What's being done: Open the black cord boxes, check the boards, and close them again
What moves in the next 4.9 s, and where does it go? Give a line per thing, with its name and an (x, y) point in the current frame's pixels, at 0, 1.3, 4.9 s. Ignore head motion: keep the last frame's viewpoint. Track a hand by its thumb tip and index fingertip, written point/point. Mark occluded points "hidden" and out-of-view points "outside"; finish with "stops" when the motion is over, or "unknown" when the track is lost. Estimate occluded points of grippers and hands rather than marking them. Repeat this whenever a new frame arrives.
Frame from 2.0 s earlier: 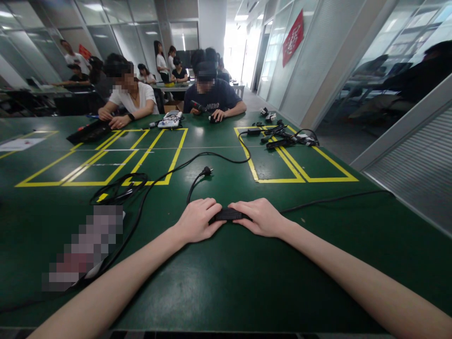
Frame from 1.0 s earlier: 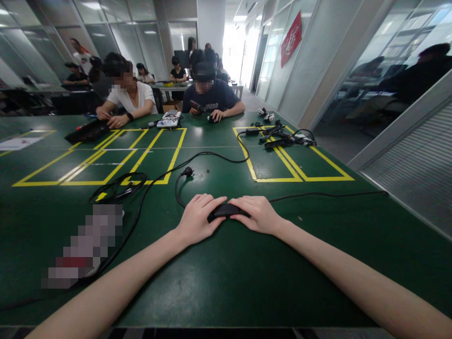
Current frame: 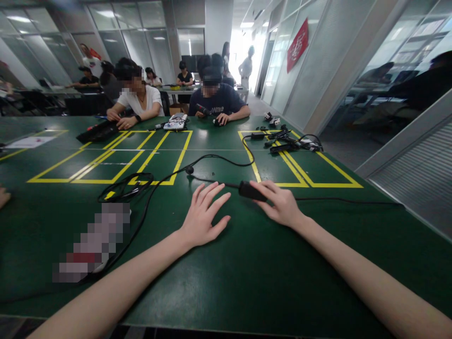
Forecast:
black cord box with circuit board: (252, 192) (335, 182) (289, 170)
left hand: (226, 215)/(232, 195) (227, 225)/(235, 218) (221, 209)/(222, 207)
right hand: (256, 198)/(247, 182) (349, 177)/(342, 178) (281, 176)/(301, 171)

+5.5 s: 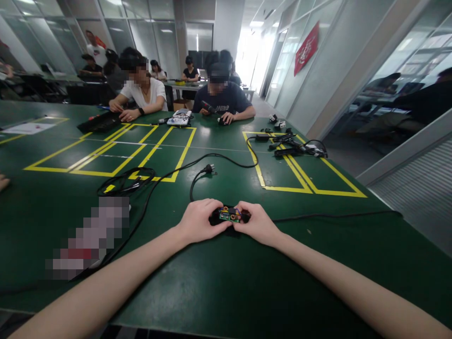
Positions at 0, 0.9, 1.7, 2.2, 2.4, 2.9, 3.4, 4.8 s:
black cord box with circuit board: (230, 216) (227, 212) (226, 213) (225, 210) (225, 209) (226, 208) stops
left hand: (229, 221)/(224, 211) (217, 206)/(221, 208) (217, 205)/(221, 209) (217, 203)/(220, 206) (217, 203)/(220, 205) (216, 203)/(219, 204) (216, 202)/(221, 196) (213, 203)/(216, 205)
right hand: (233, 224)/(238, 221) (232, 216)/(226, 199) (230, 213)/(227, 194) (234, 217)/(224, 198) (234, 215)/(223, 200) (232, 215)/(222, 198) (236, 211)/(230, 201) (247, 209)/(244, 210)

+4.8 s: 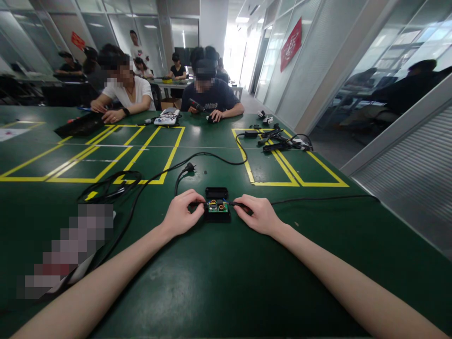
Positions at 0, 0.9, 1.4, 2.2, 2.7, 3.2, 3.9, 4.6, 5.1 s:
left hand: (201, 203)/(204, 206) (200, 211)/(202, 214) (201, 211)/(202, 213) (202, 210)/(205, 211) (202, 210)/(205, 212) (203, 207)/(205, 214) (213, 216)/(212, 199) (210, 217)/(216, 197) (210, 217)/(216, 189)
right hand: (235, 207)/(233, 208) (235, 212)/(233, 213) (235, 213)/(230, 210) (233, 208)/(232, 209) (233, 207)/(233, 212) (233, 208)/(233, 212) (231, 208)/(221, 200) (230, 199)/(227, 190) (229, 201)/(227, 193)

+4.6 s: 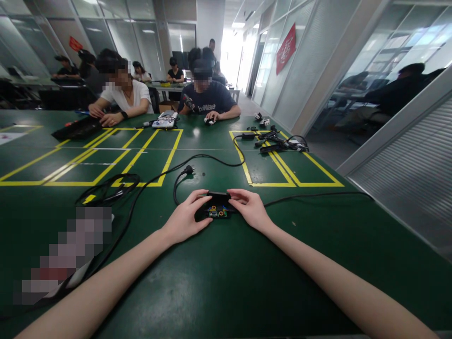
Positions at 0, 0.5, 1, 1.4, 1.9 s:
black cord box lid: (218, 198) (218, 199) (218, 200) (218, 207) (218, 208)
left hand: (209, 218)/(214, 198) (208, 218)/(214, 190) (208, 218)/(214, 193) (209, 218)/(214, 206) (209, 219)/(213, 209)
right hand: (228, 201)/(225, 191) (227, 203)/(226, 194) (227, 200)/(225, 195) (227, 200)/(225, 206) (227, 202)/(225, 208)

